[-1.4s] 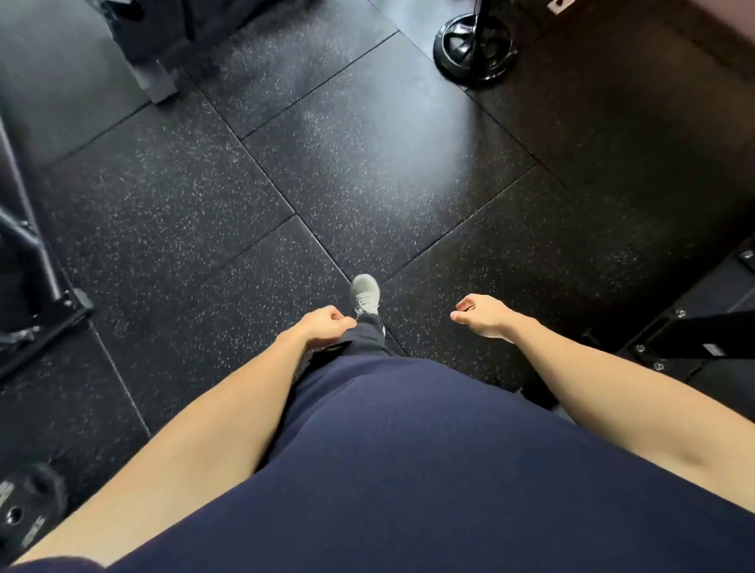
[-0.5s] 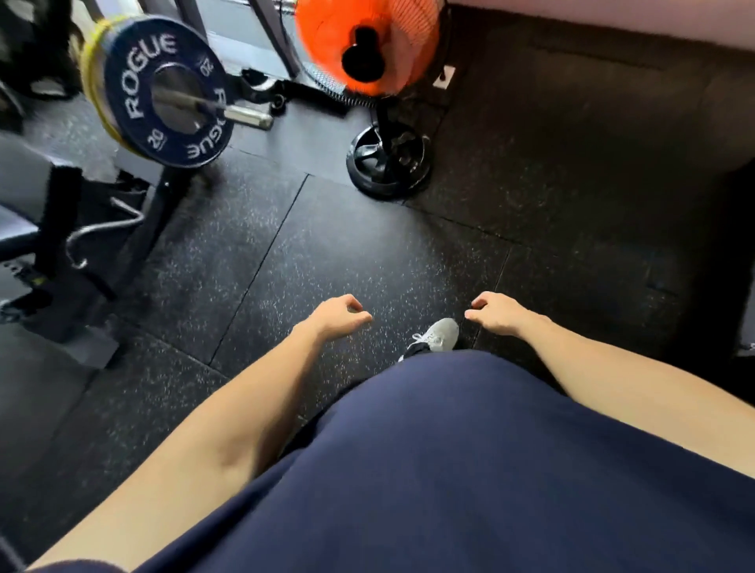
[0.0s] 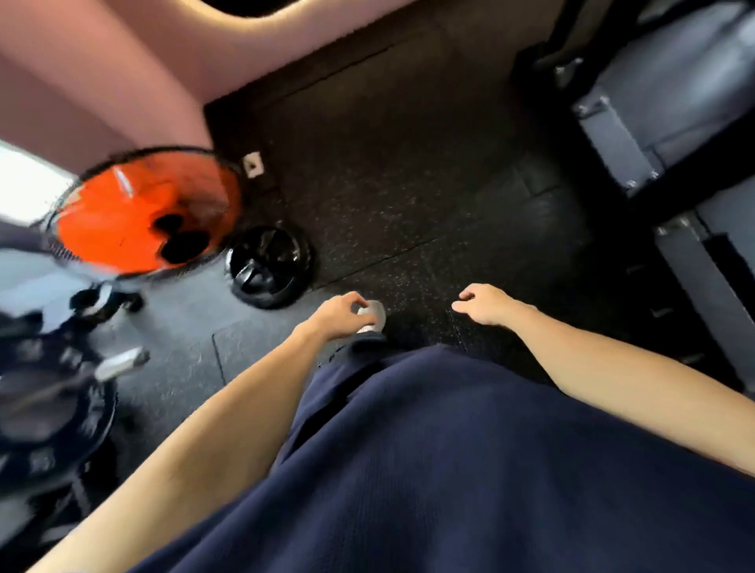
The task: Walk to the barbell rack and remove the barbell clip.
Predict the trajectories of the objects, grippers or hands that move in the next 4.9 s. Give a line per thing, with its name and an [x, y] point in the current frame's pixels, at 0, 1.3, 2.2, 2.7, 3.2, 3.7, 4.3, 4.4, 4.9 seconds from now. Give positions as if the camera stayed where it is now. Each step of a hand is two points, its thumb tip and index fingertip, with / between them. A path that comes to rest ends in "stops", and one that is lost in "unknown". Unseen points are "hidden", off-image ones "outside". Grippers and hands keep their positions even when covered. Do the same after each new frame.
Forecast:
left hand: [377, 318]/[368, 309] outside unknown
right hand: [454, 304]/[462, 297] outside unknown

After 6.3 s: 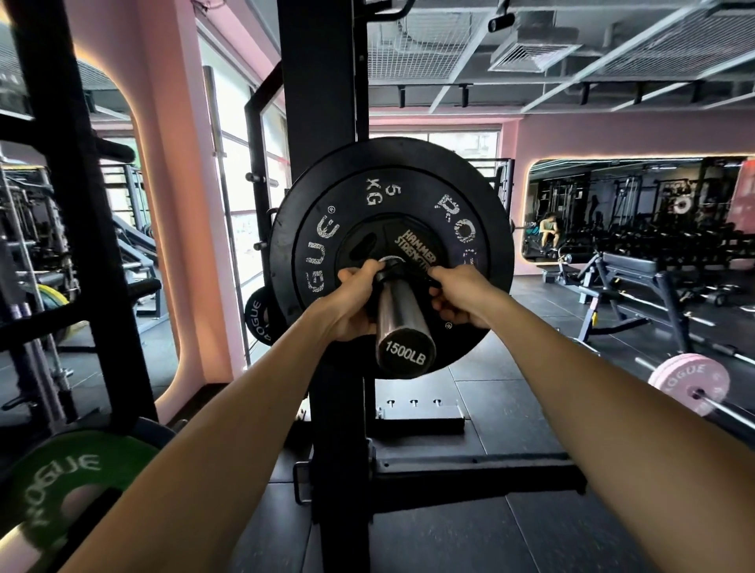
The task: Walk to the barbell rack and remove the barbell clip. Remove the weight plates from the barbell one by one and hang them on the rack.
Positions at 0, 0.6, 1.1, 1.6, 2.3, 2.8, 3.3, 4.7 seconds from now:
black barbell clip: [396, 284] [430, 388] [658, 555] outside [592, 408] [554, 435] [547, 453] hidden
left hand: [388, 267]/[374, 280] [416, 336]/[400, 343] outside/[612, 538] outside/[726, 440] [595, 438]/[573, 389] [555, 458]/[544, 424] [549, 472]/[536, 439] [512, 457]/[470, 397]
right hand: [430, 270]/[433, 293] [484, 339]/[494, 381] [692, 442]/[674, 505] outside/[754, 438] [605, 407]/[607, 407] [566, 437]/[566, 439] [558, 453]/[558, 456] [538, 456]/[531, 407]

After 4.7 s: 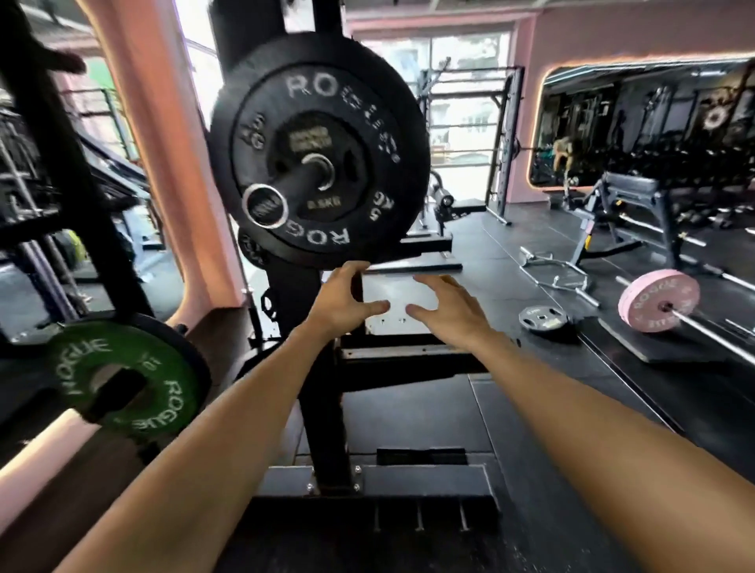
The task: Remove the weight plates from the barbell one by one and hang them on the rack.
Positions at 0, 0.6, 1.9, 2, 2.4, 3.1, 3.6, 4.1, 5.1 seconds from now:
small black 2.5 kg Hammer Strength plate: [315, 170] [315, 170] [315, 179] [310, 185] [282, 206] outside outside outside outside
left hand: [390, 307]/[369, 267] [272, 222]/[253, 183] [275, 184]/[263, 158] [268, 188]/[257, 163] [212, 192]/[208, 174] outside outside outside outside
right hand: [408, 304]/[414, 273] [325, 215]/[337, 183] [350, 178]/[365, 157] [348, 179]/[362, 161] [335, 191]/[349, 175] outside/[14, 136] outside outside outside

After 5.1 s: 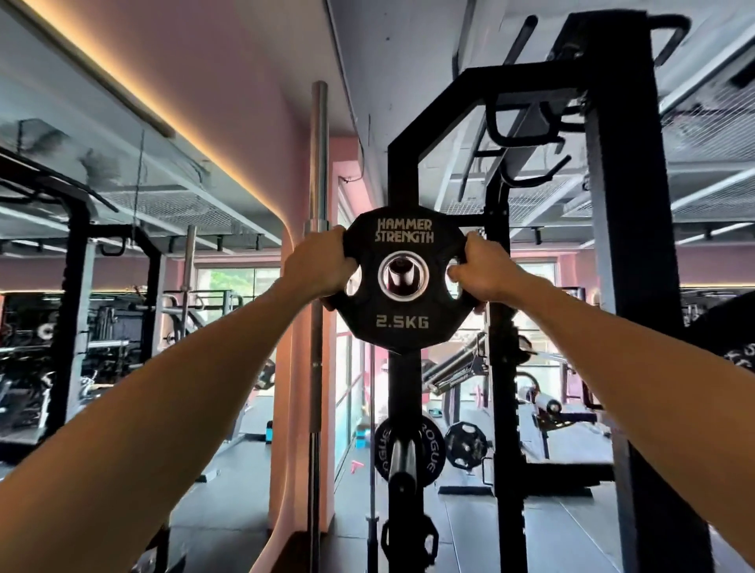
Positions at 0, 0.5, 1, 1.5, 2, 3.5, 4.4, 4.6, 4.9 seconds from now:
left hand: [351, 256]/[345, 243] [362, 245]/[357, 233] [370, 264]/[364, 259] [371, 269]/[368, 261] [386, 329]/[374, 307] outside outside outside/[754, 364] outside/[668, 341]
right hand: [457, 270]/[463, 260] [445, 260]/[448, 253] [434, 270]/[442, 265] [432, 275]/[441, 266] [436, 331]/[451, 311] outside outside outside outside

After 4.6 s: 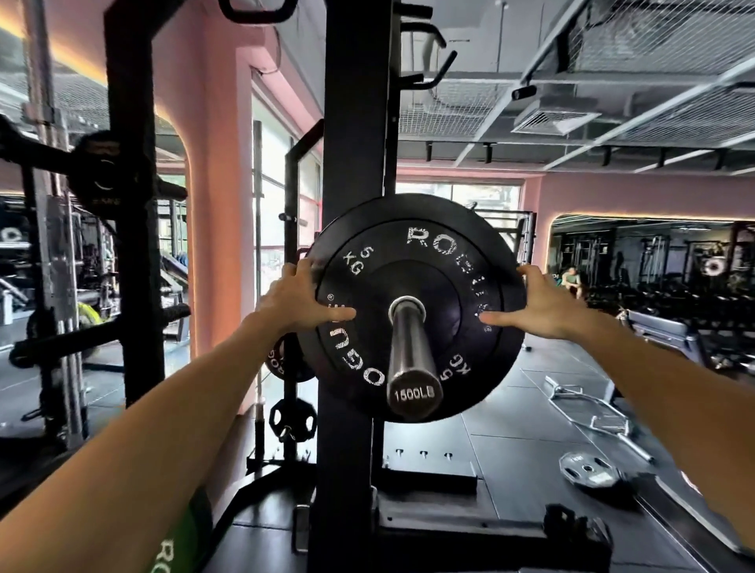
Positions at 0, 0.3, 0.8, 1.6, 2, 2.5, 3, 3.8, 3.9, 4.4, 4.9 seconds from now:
large black 5 kg Rogue plate: [408, 308] [408, 310] [407, 313] [412, 413] [111, 430] outside outside outside outside [39, 354] [107, 330]
left hand: [362, 312]/[314, 263] [357, 297]/[310, 245] [353, 295]/[308, 258] [258, 358]/[165, 264] outside outside outside outside outside outside [53, 315]/[43, 289]
right hand: [471, 315]/[512, 271] [456, 297]/[509, 258] [468, 303]/[516, 275] [562, 379]/[627, 310] [281, 367]/[479, 247] outside outside/[23, 280] outside/[99, 286] [9, 326]/[106, 289] [69, 333]/[154, 308] [142, 315]/[197, 294]

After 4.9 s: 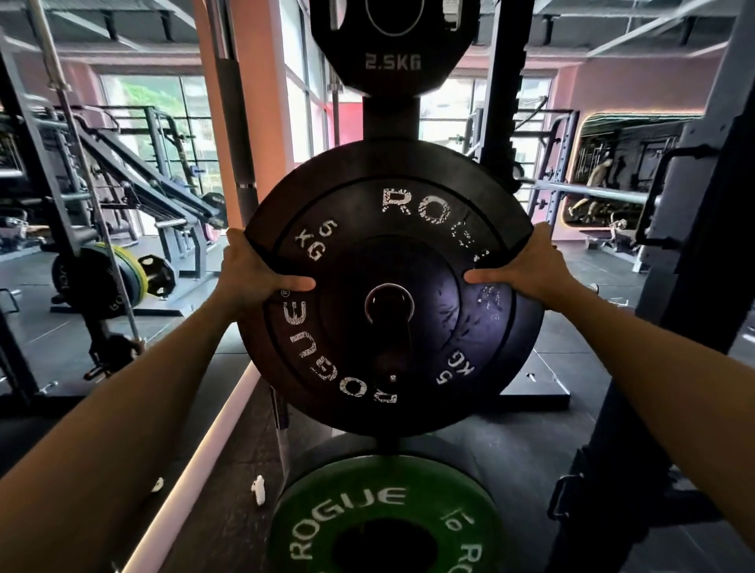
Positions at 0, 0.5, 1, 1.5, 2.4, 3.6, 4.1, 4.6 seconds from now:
left hand: [319, 283]/[257, 238] [322, 278]/[252, 230] [398, 285]/[362, 249] [743, 362]/[583, 266] unknown
right hand: [465, 274]/[519, 233] [460, 271]/[518, 230] [533, 280]/[549, 236] outside unknown

